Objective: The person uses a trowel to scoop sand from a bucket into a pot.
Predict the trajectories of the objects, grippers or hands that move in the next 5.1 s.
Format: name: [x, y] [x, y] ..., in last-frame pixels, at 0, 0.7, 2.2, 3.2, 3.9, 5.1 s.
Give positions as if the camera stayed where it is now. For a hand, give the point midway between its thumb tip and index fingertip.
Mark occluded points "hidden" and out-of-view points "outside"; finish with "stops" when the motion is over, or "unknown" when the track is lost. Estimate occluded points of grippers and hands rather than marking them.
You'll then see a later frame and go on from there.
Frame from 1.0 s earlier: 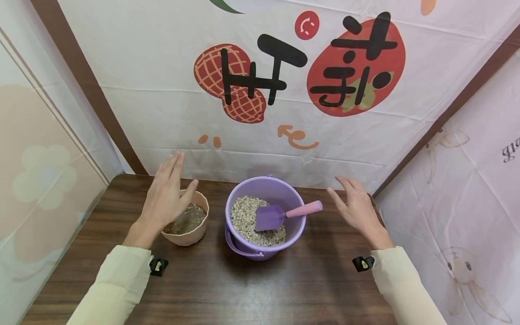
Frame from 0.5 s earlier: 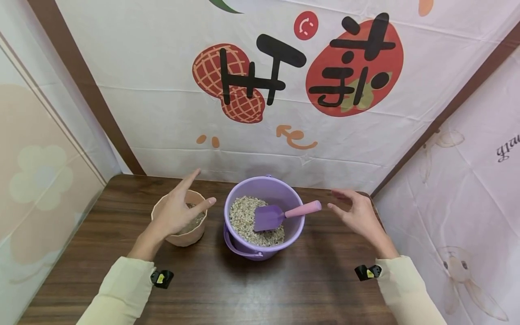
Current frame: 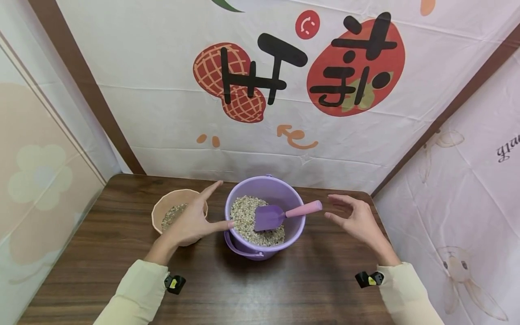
purple trowel with pink handle: [284, 215] [284, 215] [284, 215] [281, 217] [283, 215] [269, 212]
left hand: [218, 201] [227, 212] unknown
right hand: [316, 206] [305, 209] [285, 203] [279, 218] [281, 215] [267, 212]

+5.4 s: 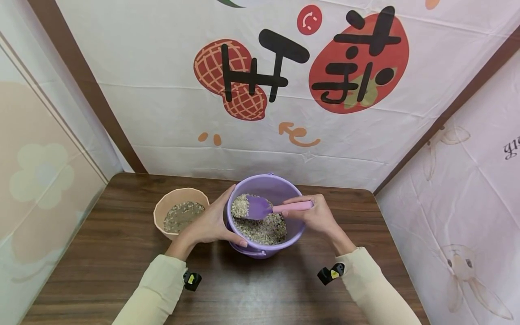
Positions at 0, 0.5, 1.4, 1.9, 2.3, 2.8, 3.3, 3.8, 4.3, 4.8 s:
purple trowel with pink handle: [272, 209] [282, 207] [292, 207] [291, 208] [291, 208] [290, 208] [281, 204] [254, 196] [229, 195] [212, 196]
left hand: [231, 210] [232, 210] [216, 206] [170, 200] [162, 209] stops
right hand: [272, 209] [285, 208] [295, 209] [294, 209] [294, 210] [293, 210] [285, 206] [259, 198] [232, 196] [211, 195]

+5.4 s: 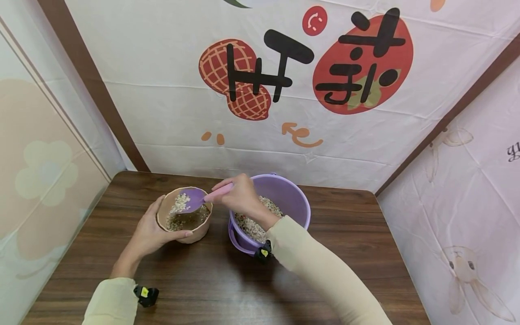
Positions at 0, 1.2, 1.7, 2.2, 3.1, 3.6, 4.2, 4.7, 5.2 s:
purple trowel with pink handle: [204, 199] [214, 190] [242, 184] [273, 192] [296, 211] [296, 213] [297, 213] [296, 213] [296, 219]
left hand: [166, 211] [166, 212] [167, 212] [168, 212] [168, 212] [168, 207] [224, 209] [237, 209] [236, 210]
right hand: [199, 196] [210, 188] [243, 184] [275, 193] [297, 213] [298, 214] [297, 214] [297, 215] [292, 219]

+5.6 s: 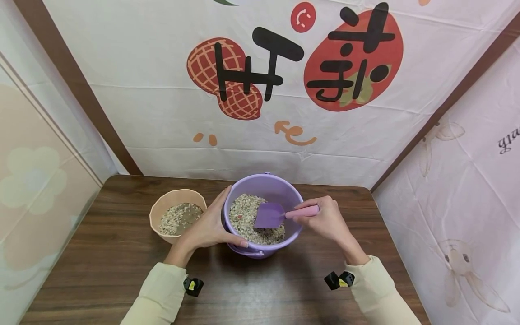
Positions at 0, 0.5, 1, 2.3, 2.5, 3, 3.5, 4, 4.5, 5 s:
purple trowel with pink handle: [284, 216] [277, 215] [273, 213] [274, 209] [281, 209] [291, 212] stops
left hand: [230, 212] [230, 211] [229, 211] [231, 212] [230, 211] [229, 212] [229, 212] [210, 207] [167, 205] [160, 214]
right hand: [282, 215] [276, 213] [269, 212] [277, 209] [284, 209] [294, 213] stops

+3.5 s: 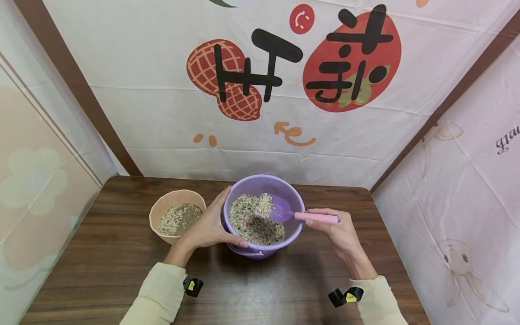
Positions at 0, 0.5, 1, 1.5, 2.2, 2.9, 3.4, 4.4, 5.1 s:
purple trowel with pink handle: [293, 215] [294, 215] [293, 215] [293, 215] [288, 209] [251, 202] [225, 202] [206, 200] [204, 197]
left hand: [229, 212] [209, 207] [167, 206] [160, 214] stops
right hand: [296, 215] [296, 216] [296, 216] [295, 216] [290, 211] [256, 203] [228, 202] [201, 197] [197, 197]

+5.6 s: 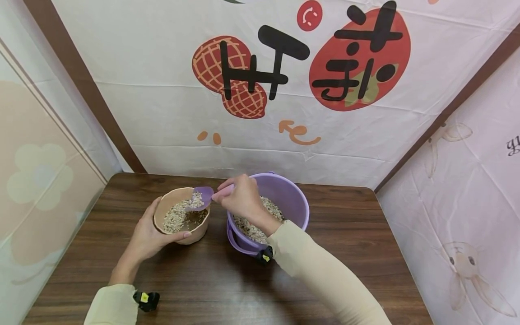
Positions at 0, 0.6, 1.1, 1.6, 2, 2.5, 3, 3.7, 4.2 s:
purple trowel with pink handle: [212, 196] [217, 198] [229, 193] [251, 193] [278, 199] [294, 207] stops
left hand: [165, 213] [164, 212] [164, 212] [166, 212] [167, 212] [166, 212] [165, 212] [178, 207] [217, 213]
right hand: [205, 195] [210, 198] [224, 195] [252, 196] [279, 200] [295, 209] stops

